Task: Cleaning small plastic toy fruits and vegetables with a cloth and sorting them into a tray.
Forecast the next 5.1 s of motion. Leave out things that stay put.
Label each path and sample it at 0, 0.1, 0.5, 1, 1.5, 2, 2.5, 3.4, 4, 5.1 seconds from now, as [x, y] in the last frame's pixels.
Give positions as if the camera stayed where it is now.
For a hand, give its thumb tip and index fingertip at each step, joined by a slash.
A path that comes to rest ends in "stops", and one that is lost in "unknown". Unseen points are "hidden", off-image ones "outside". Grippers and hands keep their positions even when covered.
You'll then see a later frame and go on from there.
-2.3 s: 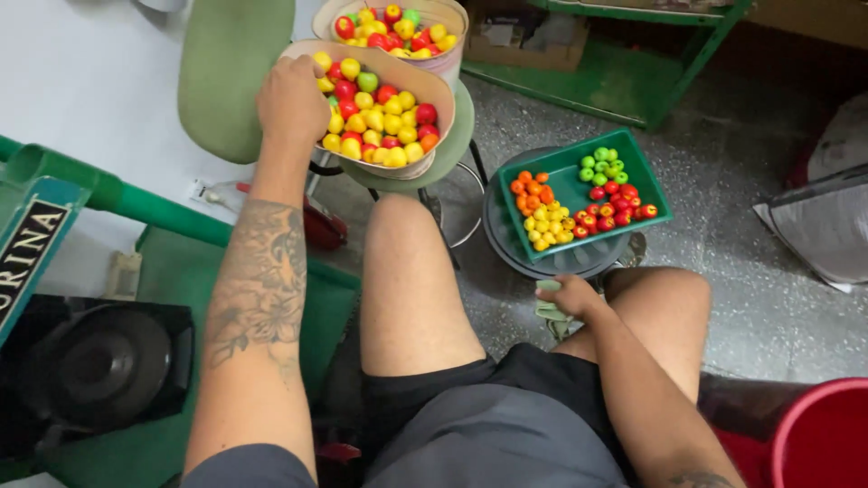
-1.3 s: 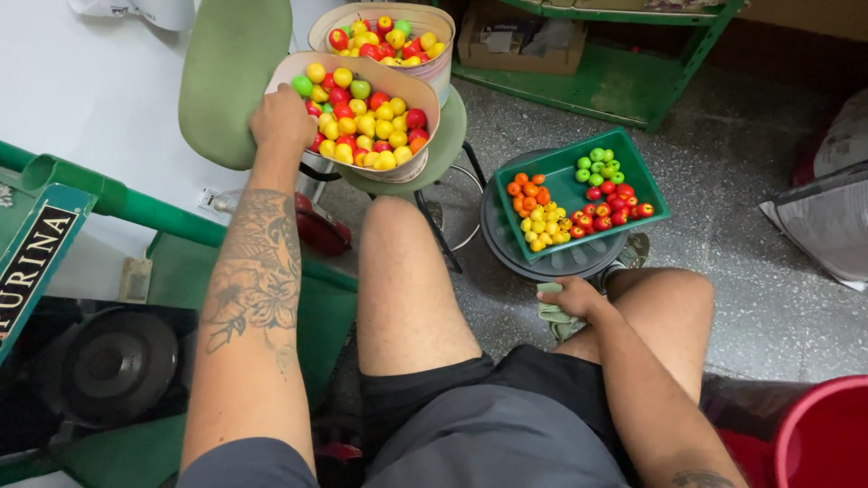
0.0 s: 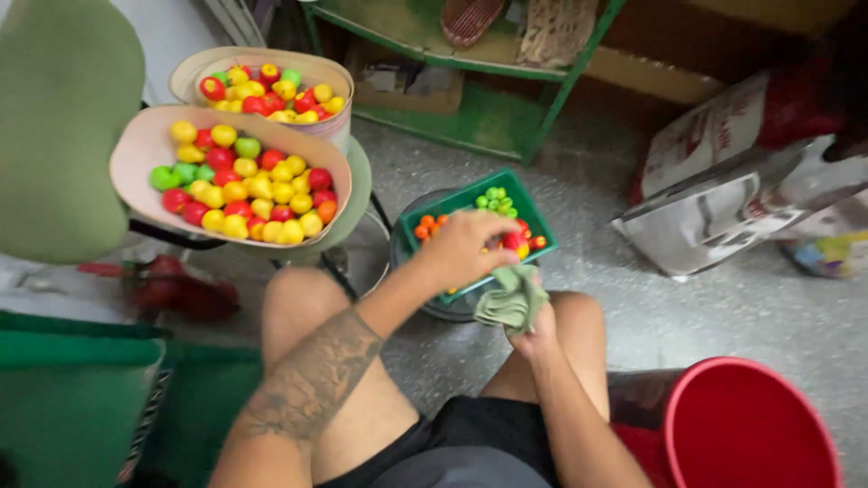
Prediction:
red and yellow toy fruit: [515, 243] [524, 265] [537, 254] [532, 249] [527, 258] [526, 260] stops
light green cloth: [511, 300] [527, 301] [533, 284] [535, 269] [536, 277] stops
left hand: [519, 260]/[519, 232] [529, 273]/[530, 255] [537, 257]/[527, 244] [531, 245]/[524, 230] [526, 262]/[529, 250] [525, 263]/[529, 251] [522, 267]/[532, 250] [520, 262]/[529, 253] [527, 270]/[536, 256] [527, 261]/[538, 245]
right hand: [499, 280]/[496, 278] [524, 273]/[517, 267] [555, 253]/[540, 254] [525, 259]/[538, 242] [517, 275]/[537, 248] [513, 280]/[540, 250] [513, 280]/[544, 255] [511, 291]/[543, 265] [515, 285]/[544, 270] [510, 277]/[545, 255]

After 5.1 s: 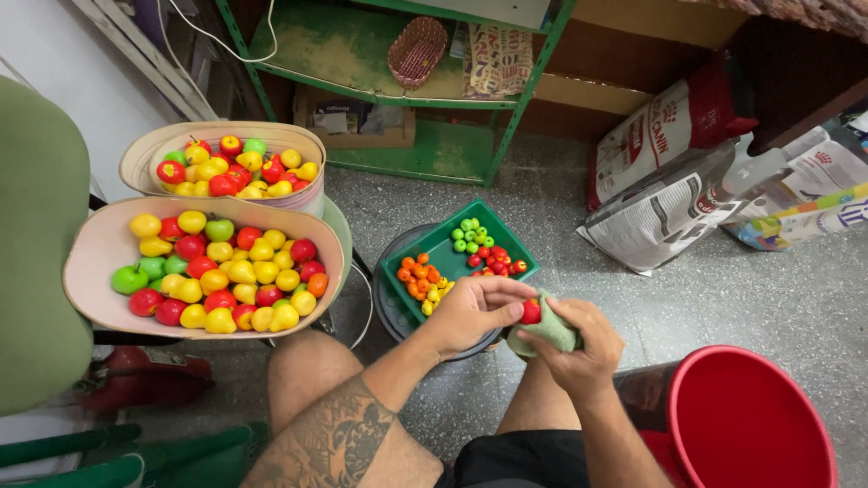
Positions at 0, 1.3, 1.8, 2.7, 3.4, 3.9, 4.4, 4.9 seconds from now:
left hand: [531, 308]/[536, 289] [525, 318]/[533, 299] [524, 311]/[533, 300] [526, 325]/[529, 300] [530, 321]/[534, 308] [534, 312]/[535, 302] [539, 321]/[543, 305] [532, 319]/[547, 307]
right hand: [519, 328]/[549, 302] [521, 336]/[549, 312] [523, 336]/[551, 310] [519, 344]/[551, 311] [513, 344]/[541, 319] [522, 336]/[550, 307] [527, 339]/[556, 306] [538, 336]/[560, 315]

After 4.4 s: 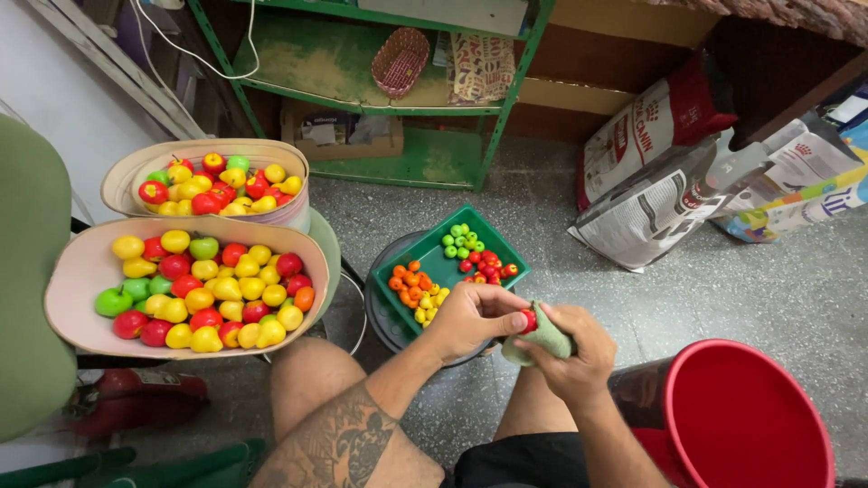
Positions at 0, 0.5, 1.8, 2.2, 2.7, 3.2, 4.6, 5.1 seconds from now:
red and yellow toy fruit: [528, 320] [528, 326] [516, 327] [529, 326] [508, 322] [507, 324] [514, 325] [517, 322]
left hand: [527, 324]/[531, 307] [521, 322]/[535, 309] [510, 329]/[519, 298] [523, 326]/[533, 307] [501, 322]/[513, 304] [504, 326]/[511, 308] [511, 326]/[518, 308] [517, 331]/[522, 310]
right hand: [516, 342]/[543, 308] [527, 339]/[547, 317] [505, 350]/[538, 320] [516, 350]/[551, 321] [502, 344]/[529, 323] [496, 348]/[521, 318] [502, 349]/[534, 316] [510, 342]/[537, 317]

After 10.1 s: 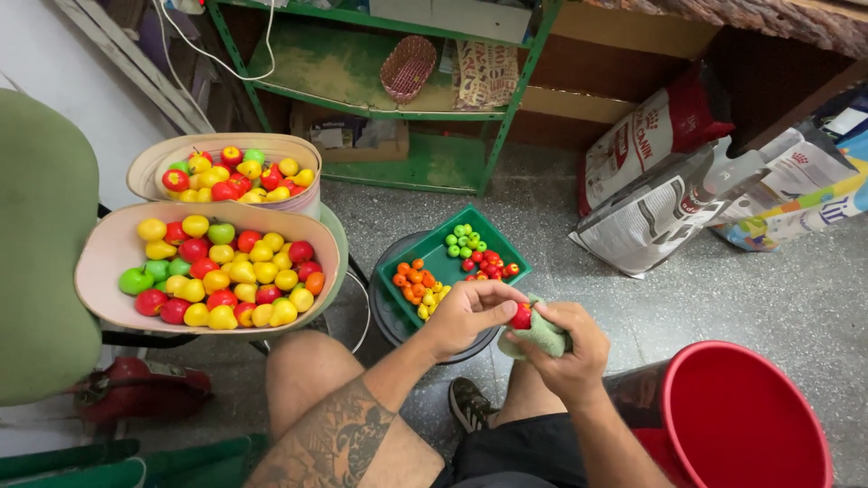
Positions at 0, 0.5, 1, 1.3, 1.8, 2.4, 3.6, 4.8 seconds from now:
left hand: [517, 309]/[526, 302] [527, 320]/[533, 303] [522, 309]/[532, 300] [519, 309]/[530, 299] [524, 319]/[533, 303] [525, 318]/[528, 304] [519, 329]/[518, 313] [519, 318]/[528, 305]

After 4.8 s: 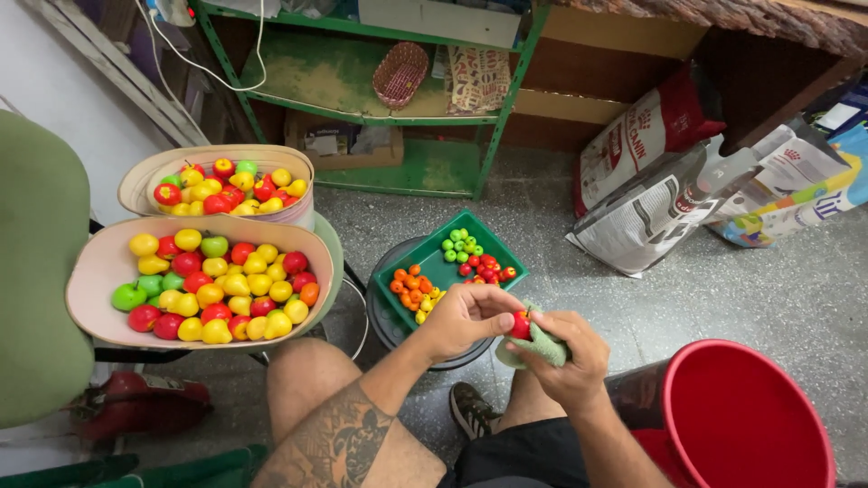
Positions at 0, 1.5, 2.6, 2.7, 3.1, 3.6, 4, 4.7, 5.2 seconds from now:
right hand: [507, 347]/[533, 314] [502, 350]/[525, 319] [509, 354]/[530, 325] [513, 351]/[526, 337] [511, 355]/[535, 320] [513, 354]/[533, 327] [510, 354]/[545, 321] [505, 354]/[533, 318] [500, 347]/[528, 317]

